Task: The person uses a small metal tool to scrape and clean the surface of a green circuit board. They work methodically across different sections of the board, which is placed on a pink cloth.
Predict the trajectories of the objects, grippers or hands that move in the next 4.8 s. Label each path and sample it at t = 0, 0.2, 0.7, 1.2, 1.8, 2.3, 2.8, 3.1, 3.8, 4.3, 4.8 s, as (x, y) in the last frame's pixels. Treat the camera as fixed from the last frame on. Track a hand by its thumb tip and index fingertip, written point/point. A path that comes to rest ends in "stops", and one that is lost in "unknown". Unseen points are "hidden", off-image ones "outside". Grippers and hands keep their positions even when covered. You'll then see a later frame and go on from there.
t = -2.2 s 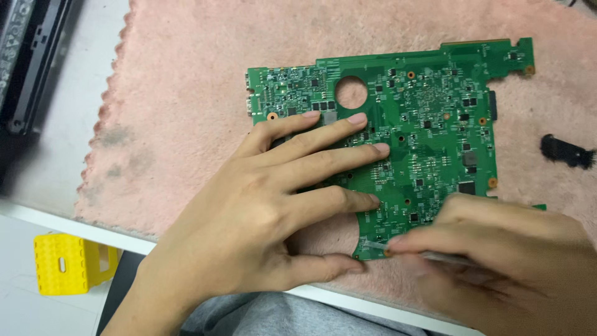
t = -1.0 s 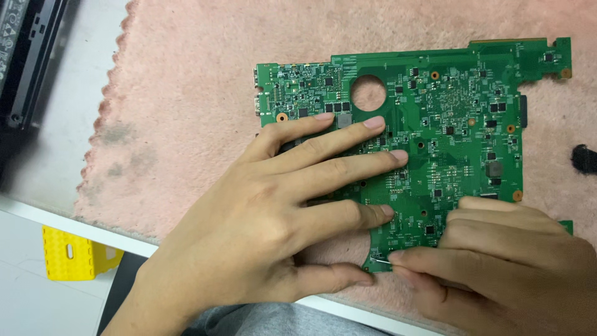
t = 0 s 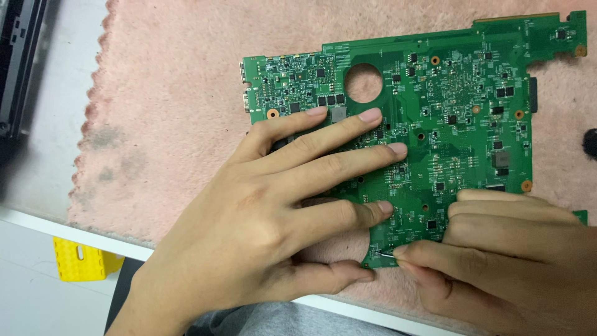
small silver precision screwdriver: (392, 256) (392, 256) (549, 223) outside (579, 164) (587, 160) outside outside (596, 159) (495, 121) (472, 140)
large green laptop motherboard: (422, 147) (422, 148) (436, 159) (439, 180) (467, 170) (446, 160) (455, 165) (440, 161) (421, 128) (412, 111) (403, 103)
left hand: (378, 280)/(382, 222) (378, 284)/(382, 223) (392, 302)/(399, 214) (406, 333)/(397, 176) (404, 314)/(449, 128) (390, 288)/(490, 63) (396, 307)/(494, 37) (397, 287)/(472, 52) (399, 181)/(375, 100) (358, 112)/(367, 112) (364, 107)/(340, 118)
right hand: (411, 257)/(406, 256) (410, 259)/(408, 255) (465, 207)/(472, 189) outside/(546, 143) (512, 189)/(543, 170) (512, 187)/(539, 175) outside (531, 196)/(573, 174) (513, 175)/(561, 155) (428, 117)/(471, 120) (425, 145)/(430, 139)

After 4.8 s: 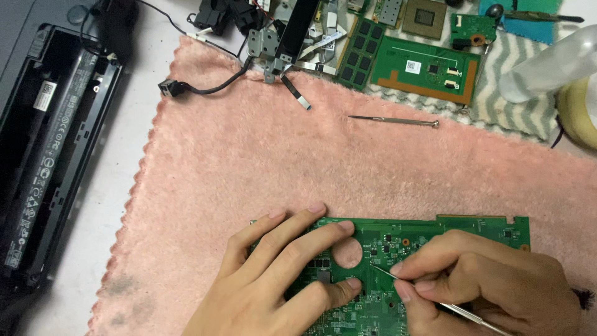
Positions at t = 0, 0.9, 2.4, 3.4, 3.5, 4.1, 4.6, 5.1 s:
small silver precision screwdriver: (452, 307) (452, 286) (453, 277) (464, 257) (468, 239) (436, 234) (411, 244) (399, 238)
large green laptop motherboard: (387, 285) (387, 288) (384, 292) (384, 315) (385, 319) (383, 311) (392, 329) (391, 329)
left hand: (354, 283)/(333, 292) (347, 291)/(341, 290) (342, 319)/(353, 290) outside/(366, 278) outside/(368, 280) outside/(369, 273) outside/(372, 279) outside/(379, 282)
right hand: (411, 301)/(415, 300) (401, 276)/(438, 293) (404, 273)/(431, 283) (415, 256)/(434, 250) (424, 247)/(421, 230) (397, 245)/(401, 228) (381, 255)/(387, 243) (381, 263)/(377, 256)

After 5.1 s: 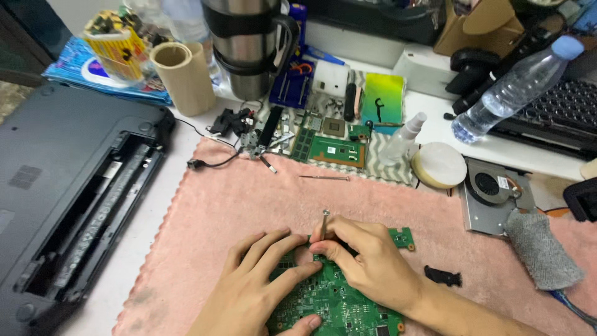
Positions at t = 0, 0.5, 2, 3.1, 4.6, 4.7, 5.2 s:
small silver precision screwdriver: (323, 230) (322, 233) (338, 221) (334, 226) stops
right hand: (315, 244)/(314, 244) (314, 245)/(318, 251) (323, 235)/(323, 236) (317, 237)/(319, 240) (320, 238)/(324, 232) (320, 237)/(324, 232) (321, 238)/(322, 236)

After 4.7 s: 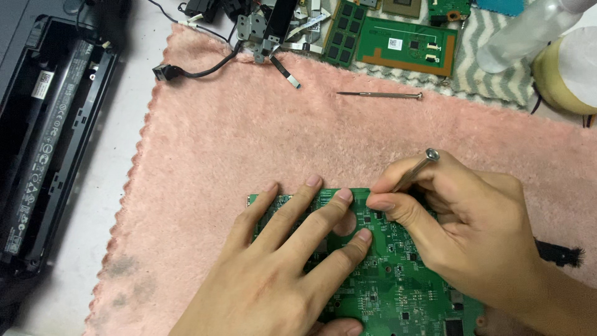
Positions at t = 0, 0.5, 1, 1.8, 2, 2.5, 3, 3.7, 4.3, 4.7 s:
small silver precision screwdriver: (404, 180) (404, 186) (432, 185) (434, 202) (434, 205) (436, 210) (438, 213) (452, 206) (441, 212) (441, 208)
left hand: (368, 327)/(363, 240) (370, 329)/(363, 239) (377, 296)/(366, 227) (365, 269)/(360, 228) (364, 267)/(356, 231) (364, 269)/(357, 227) (363, 270)/(360, 227) stops
right hand: (373, 198)/(380, 189) (375, 200)/(376, 196) (392, 198)/(411, 185) (388, 207)/(414, 198) (386, 209)/(412, 200) (390, 209)/(410, 205) (391, 210)/(412, 209) (406, 204)/(423, 199) (400, 209)/(411, 207) (402, 210)/(411, 201)

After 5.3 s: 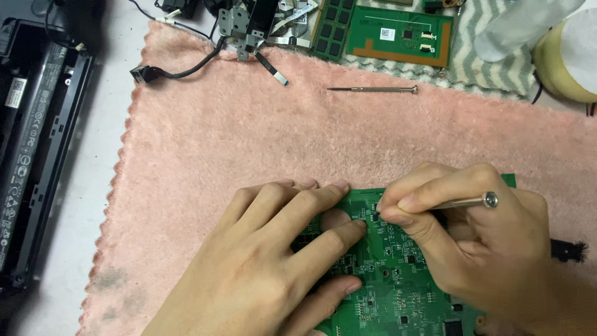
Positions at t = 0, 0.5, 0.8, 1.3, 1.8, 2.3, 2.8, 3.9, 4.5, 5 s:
small silver precision screwdriver: (438, 205) (438, 204) (432, 193) (432, 192) (436, 194) (435, 198) (437, 199) (434, 196) (449, 188) (439, 192)
right hand: (395, 206)/(406, 199) (391, 204)/(409, 199) (395, 207)/(402, 189) (389, 202)/(404, 192) (388, 203)/(407, 190) (382, 201)/(411, 194) (387, 205)/(410, 194) (381, 200)/(404, 193) (396, 193)/(424, 189) (387, 197)/(413, 194)

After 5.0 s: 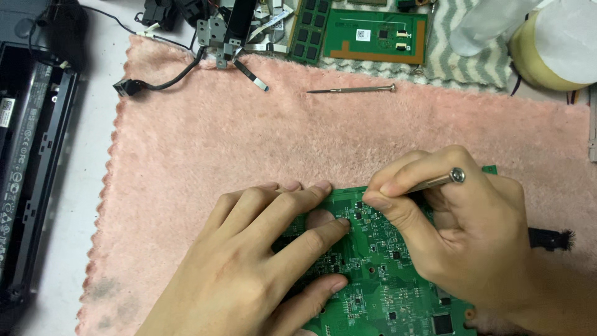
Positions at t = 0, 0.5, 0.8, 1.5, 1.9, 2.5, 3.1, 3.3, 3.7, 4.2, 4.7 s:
small silver precision screwdriver: (415, 188) (415, 190) (415, 194) (414, 194) (414, 190) (413, 196) (426, 177) (414, 181) (415, 179) (408, 180) (407, 178)
large green laptop motherboard: (371, 269) (371, 269) (370, 269) (369, 270) (369, 269) (367, 270) (368, 272) (371, 274) (380, 275) (382, 299) (377, 306)
left hand: (346, 277)/(340, 228) (345, 277)/(339, 230) (345, 278)/(338, 229) (343, 278)/(337, 230) (345, 278)/(339, 230) (344, 278)/(339, 228) (345, 280)/(341, 231) (342, 281)/(342, 228) (344, 290)/(343, 233) (350, 304)/(353, 248) (353, 309)/(352, 244)
right hand: (367, 195)/(391, 191) (366, 199)/(390, 192) (369, 199)/(390, 196) (371, 201)/(392, 199) (375, 201)/(393, 196) (369, 206)/(389, 202) (383, 191)/(404, 185) (374, 195)/(389, 188) (376, 196)/(387, 196) (373, 199)/(380, 196) (372, 198)/(382, 193)

